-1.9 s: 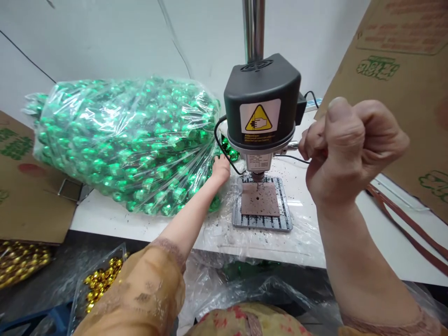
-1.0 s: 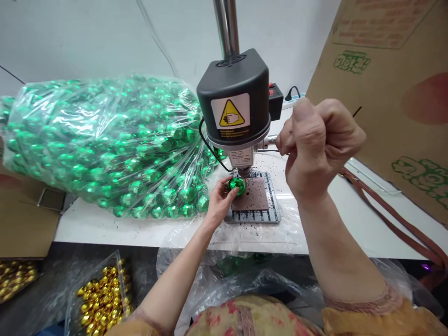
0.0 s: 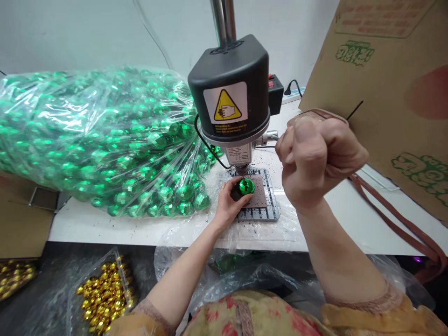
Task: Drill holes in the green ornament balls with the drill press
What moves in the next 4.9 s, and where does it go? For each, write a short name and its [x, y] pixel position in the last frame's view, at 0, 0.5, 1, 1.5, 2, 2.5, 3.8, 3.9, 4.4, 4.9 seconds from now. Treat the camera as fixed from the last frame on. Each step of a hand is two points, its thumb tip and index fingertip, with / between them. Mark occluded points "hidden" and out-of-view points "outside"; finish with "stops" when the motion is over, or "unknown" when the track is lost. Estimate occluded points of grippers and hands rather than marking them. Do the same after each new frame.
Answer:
green ornament ball: [246, 188] [246, 188] [246, 188] [246, 187] [255, 270] hidden hidden hidden hidden hidden
green ornament ball: hidden hidden hidden hidden hidden hidden [227, 182] [231, 181] [240, 185] [245, 188]
left hand: [251, 194]/[242, 178] [252, 193]/[243, 179] [252, 193]/[243, 179] [251, 193]/[243, 179] [253, 281]/[262, 273] [222, 219]/[232, 223] [227, 182]/[220, 177] [232, 182]/[224, 176] [244, 189]/[237, 179] [249, 193]/[242, 179]
right hand: [299, 123]/[309, 165] [288, 147]/[306, 179] [286, 159]/[306, 185] [291, 135]/[307, 173] [300, 93]/[307, 140] [300, 95]/[303, 143] [300, 106]/[303, 151] [301, 106]/[306, 151] [303, 109]/[301, 151] [298, 118]/[307, 159]

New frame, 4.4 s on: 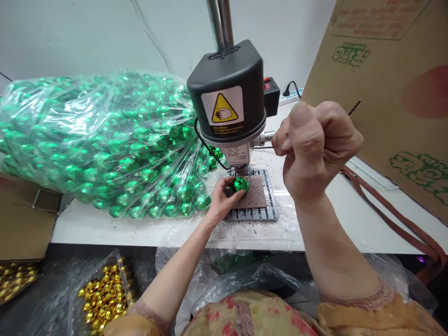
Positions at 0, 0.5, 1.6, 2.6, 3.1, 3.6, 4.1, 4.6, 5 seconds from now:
green ornament ball: [240, 185] [245, 188] [246, 187] [248, 257] hidden hidden hidden hidden hidden
green ornament ball: hidden hidden hidden hidden hidden [207, 174] [235, 183] [244, 186] [247, 188]
left hand: [244, 189]/[237, 179] [249, 193]/[242, 179] [250, 194]/[242, 180] [238, 265]/[248, 263] [218, 161]/[218, 159] [210, 173]/[202, 165] [239, 185]/[228, 178] [251, 193]/[241, 178] [252, 195]/[242, 180]
right hand: [295, 111]/[296, 151] [291, 119]/[303, 159] [281, 162]/[300, 188] [291, 75]/[298, 123] [292, 78]/[296, 127] [292, 86]/[297, 134] [291, 82]/[300, 135] [290, 88]/[301, 139] [288, 106]/[306, 150]

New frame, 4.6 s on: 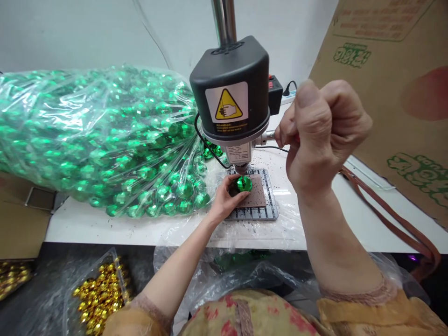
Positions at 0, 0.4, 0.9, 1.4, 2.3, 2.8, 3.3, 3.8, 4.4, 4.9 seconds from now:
green ornament ball: [244, 185] [246, 187] [246, 188] [246, 187] [247, 229] hidden hidden hidden hidden hidden
green ornament ball: hidden hidden hidden hidden hidden hidden hidden [205, 167] [235, 185] [241, 185]
left hand: [251, 192]/[241, 177] [251, 195]/[242, 179] [252, 195]/[242, 179] [251, 195]/[242, 179] [255, 238]/[247, 221] [214, 209]/[220, 207] unknown
right hand: [299, 84]/[305, 137] [294, 103]/[311, 149] [293, 137]/[307, 172] [286, 151]/[303, 180] [286, 53]/[313, 111] [290, 62]/[309, 113] [298, 69]/[304, 122] [296, 75]/[304, 124] [298, 74]/[307, 127] [297, 71]/[307, 129]

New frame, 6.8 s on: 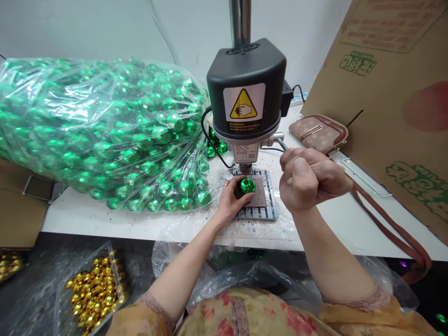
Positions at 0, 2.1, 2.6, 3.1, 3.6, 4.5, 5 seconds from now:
drill press feed lever: [282, 145] [280, 134] [282, 138] [284, 138] [285, 137] [285, 138] [282, 139]
green ornament ball: hidden [211, 154] [231, 183] [238, 182] [241, 185] [247, 186] [247, 187]
left hand: [252, 192]/[245, 177] [217, 158]/[215, 147] [232, 180]/[233, 172] [243, 188]/[238, 172] [249, 192]/[242, 175] [253, 193]/[243, 178] [254, 193]/[243, 179]
right hand: [293, 162]/[306, 186] [316, 70]/[313, 122] [313, 70]/[317, 122] [316, 75]/[318, 128] [318, 74]/[316, 131] [312, 61]/[321, 124] [306, 113]/[315, 159]

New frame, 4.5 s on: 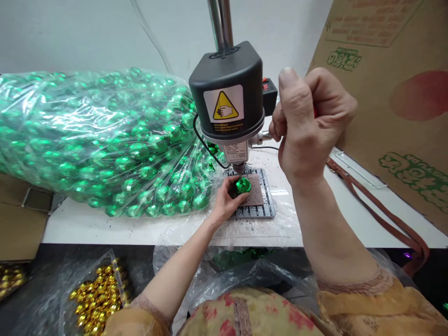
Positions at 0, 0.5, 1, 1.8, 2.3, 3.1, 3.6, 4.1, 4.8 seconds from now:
green ornament ball: [243, 186] [243, 186] [243, 187] [243, 186] [253, 248] hidden hidden hidden hidden
green ornament ball: hidden hidden hidden hidden hidden hidden [209, 169] [202, 163] [233, 181]
left hand: [250, 192]/[239, 178] [250, 192]/[239, 178] [250, 192]/[240, 179] [249, 193]/[240, 179] [261, 260]/[257, 241] [209, 168]/[212, 167] [213, 177]/[213, 166] [205, 161]/[201, 153] [233, 178]/[231, 172]
right hand: [281, 62]/[300, 120] [283, 111]/[298, 155] [281, 138]/[299, 168] [276, 161]/[296, 185] [285, 77]/[302, 122] [287, 86]/[294, 133] [283, 92]/[295, 137] [285, 94]/[297, 139] [288, 96]/[293, 136]

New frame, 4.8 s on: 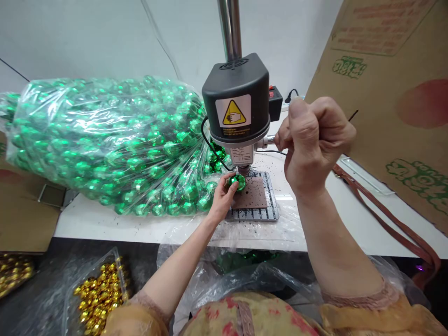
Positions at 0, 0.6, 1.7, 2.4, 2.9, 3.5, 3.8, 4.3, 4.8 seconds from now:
green ornament ball: [238, 183] [247, 187] [247, 189] [248, 188] [249, 265] hidden hidden hidden hidden
green ornament ball: hidden hidden hidden hidden hidden hidden [220, 165] [217, 176] [229, 187]
left hand: [238, 180]/[236, 174] [252, 191]/[244, 178] [252, 194]/[244, 180] [253, 193]/[244, 180] [252, 283]/[263, 281] [221, 170]/[226, 163] [223, 172]/[225, 161] [221, 177]/[214, 168] [230, 183]/[223, 178]
right hand: [293, 104]/[297, 140] [293, 103]/[299, 143] [288, 149]/[302, 176] [292, 136]/[300, 172] [292, 96]/[304, 136] [294, 103]/[297, 140] [292, 107]/[299, 143] [292, 111]/[296, 148] [294, 112]/[302, 149]

